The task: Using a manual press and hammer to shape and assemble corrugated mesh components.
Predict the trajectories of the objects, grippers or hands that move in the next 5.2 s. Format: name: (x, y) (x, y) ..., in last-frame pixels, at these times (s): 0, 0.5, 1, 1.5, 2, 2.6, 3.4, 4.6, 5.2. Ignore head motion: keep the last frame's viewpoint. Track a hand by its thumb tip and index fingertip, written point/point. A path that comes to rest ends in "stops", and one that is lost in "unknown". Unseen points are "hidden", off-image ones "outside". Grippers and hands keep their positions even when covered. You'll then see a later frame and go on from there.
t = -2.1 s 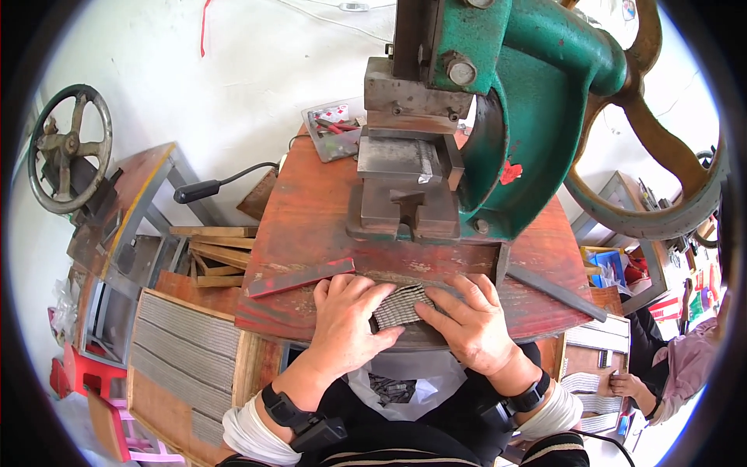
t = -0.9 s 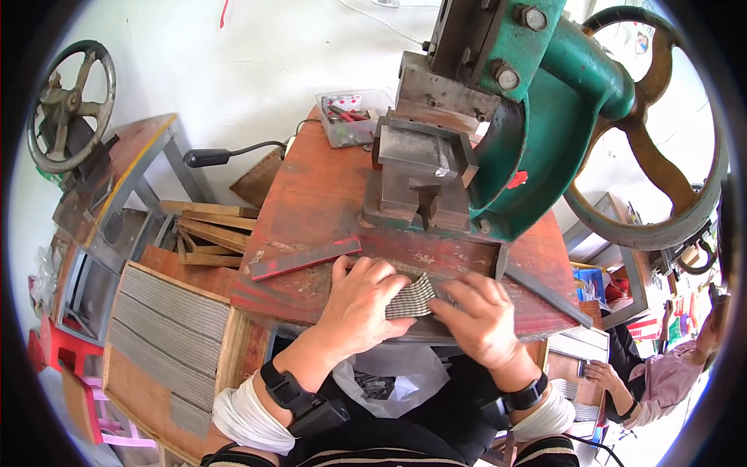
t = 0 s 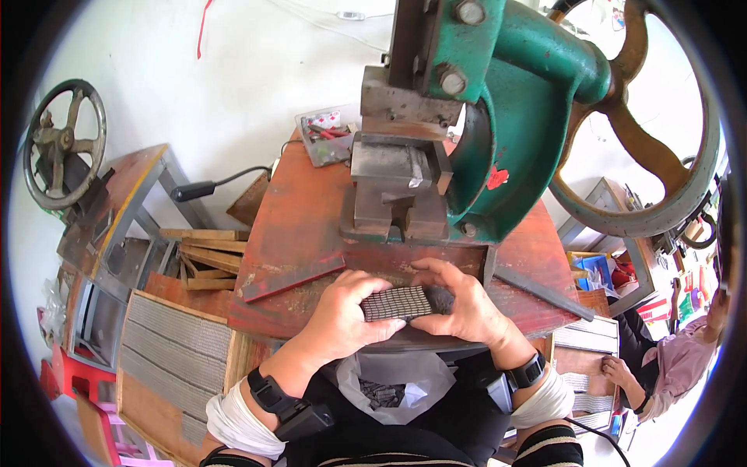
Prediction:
metal-handled hammer: (533, 288) (533, 288) (533, 288) (527, 299) (491, 327) (496, 326) (494, 324) (491, 324) (532, 283)
left hand: (392, 323)/(387, 284) (412, 317)/(406, 290) (385, 332)/(381, 291) (400, 332)/(393, 291) (404, 328)/(396, 289) (403, 329)/(397, 289) (403, 327)/(396, 288) (403, 328)/(394, 288) (390, 332)/(384, 292)
right hand: (415, 327)/(414, 264) (423, 320)/(429, 253) (429, 327)/(427, 283) (500, 304)/(502, 277) (453, 332)/(445, 298) (456, 333)/(444, 299) (456, 333)/(445, 297) (453, 331)/(446, 303) (411, 341)/(411, 289)

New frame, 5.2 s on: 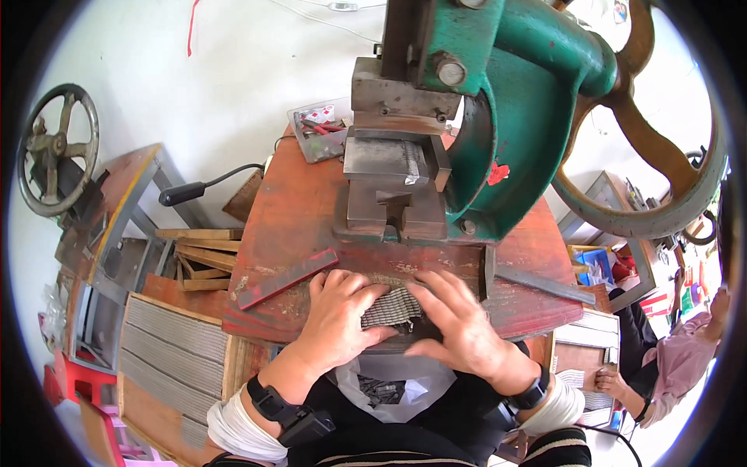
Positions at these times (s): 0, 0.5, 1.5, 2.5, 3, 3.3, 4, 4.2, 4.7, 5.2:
corrugated metal mesh bundle: (390, 308) (393, 304) (412, 310) (403, 308) (408, 304) (410, 306) (410, 304) (407, 307) (398, 307) (411, 310)
metal-handled hammer: (535, 281) (535, 281) (535, 281) (541, 284) (497, 331) (499, 332) (506, 329) (540, 299) (531, 280) (531, 280)
left hand: (390, 333)/(384, 290) (389, 324)/(380, 284) (410, 329)/(404, 300) (398, 330)/(395, 290) (406, 327)/(401, 288) (407, 329)/(402, 289) (407, 328)/(402, 287) (405, 332)/(397, 289) (392, 333)/(387, 285) (405, 330)/(393, 276)
right hand: (412, 342)/(412, 288) (414, 323)/(409, 270) (429, 334)/(434, 266) (519, 287)/(524, 264) (463, 339)/(442, 309) (465, 339)/(445, 307) (464, 337)/(450, 304) (506, 298)/(502, 268) (434, 331)/(425, 286) (432, 332)/(431, 265)

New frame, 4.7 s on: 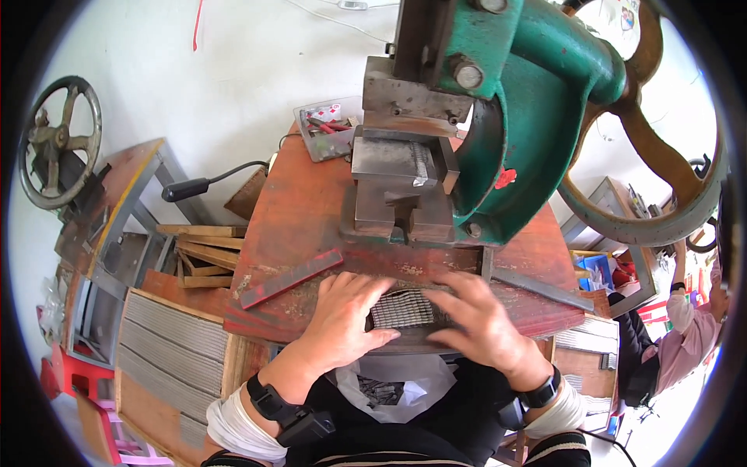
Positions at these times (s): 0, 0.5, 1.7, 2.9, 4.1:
corrugated metal mesh bundle: (402, 309) (415, 313) (414, 310) (180, 426) hidden
left hand: (395, 335)/(391, 287) (410, 333)/(398, 279) (422, 330)/(406, 285) (198, 434)/(184, 417) (206, 436)/(190, 415)
right hand: (437, 334)/(430, 289) (437, 335)/(436, 268) (485, 347)/(493, 332) (470, 344)/(462, 345) (430, 357)/(421, 357)

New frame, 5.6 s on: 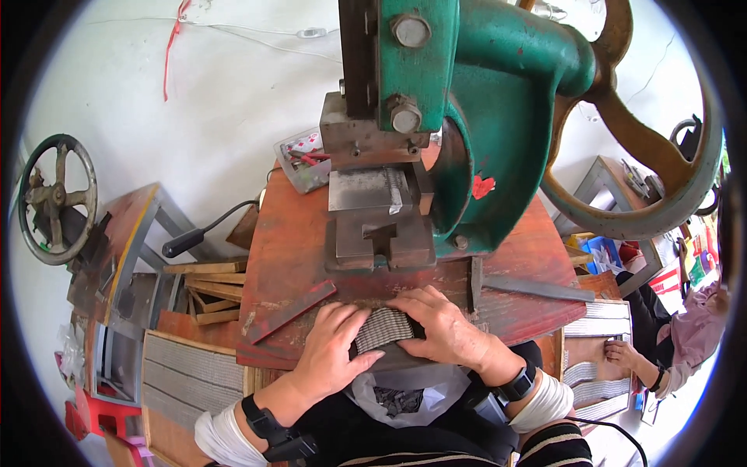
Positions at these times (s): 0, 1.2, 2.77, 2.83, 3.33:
corrugated metal mesh bundle: (383, 329) (386, 177) stops
flat red metal bar: (292, 311) (299, 307) (370, 196) stops
left hand: (377, 354)/(367, 311) (300, 333)/(289, 301) (377, 199)/(343, 175) (375, 199)/(340, 174) (373, 198)/(349, 176)
right hand: (404, 342)/(391, 292) (403, 188)/(418, 177) (459, 242)/(458, 227) (458, 243)/(456, 230) (458, 253)/(456, 238)

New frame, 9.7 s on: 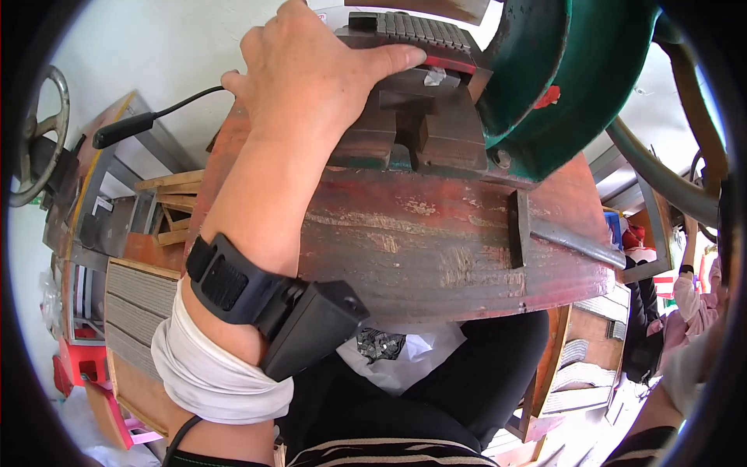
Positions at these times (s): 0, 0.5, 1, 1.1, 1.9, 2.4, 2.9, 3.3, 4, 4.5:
corrugated metal mesh bundle: (423, 32) (423, 32) (423, 32) (404, 44) (397, 65) (393, 276) (389, 269) (401, 266) stops
metal-handled hammer: (565, 238) (565, 238) (565, 238) (565, 238) (565, 238) (565, 238) (565, 238) (565, 238) (568, 241) (577, 262)
flat red metal bar: (403, 54) (268, 92) hidden hidden hidden hidden hidden hidden hidden hidden
left hand: (402, 60)/(309, 31) (263, 110)/(217, 110) (387, 114)/(366, 61) (402, 88)/(382, 38) (406, 105)/(368, 59) (388, 308)/(382, 245) (382, 305)/(367, 236) (398, 304)/(388, 229) (404, 297)/(393, 231) (410, 291)/(398, 235)

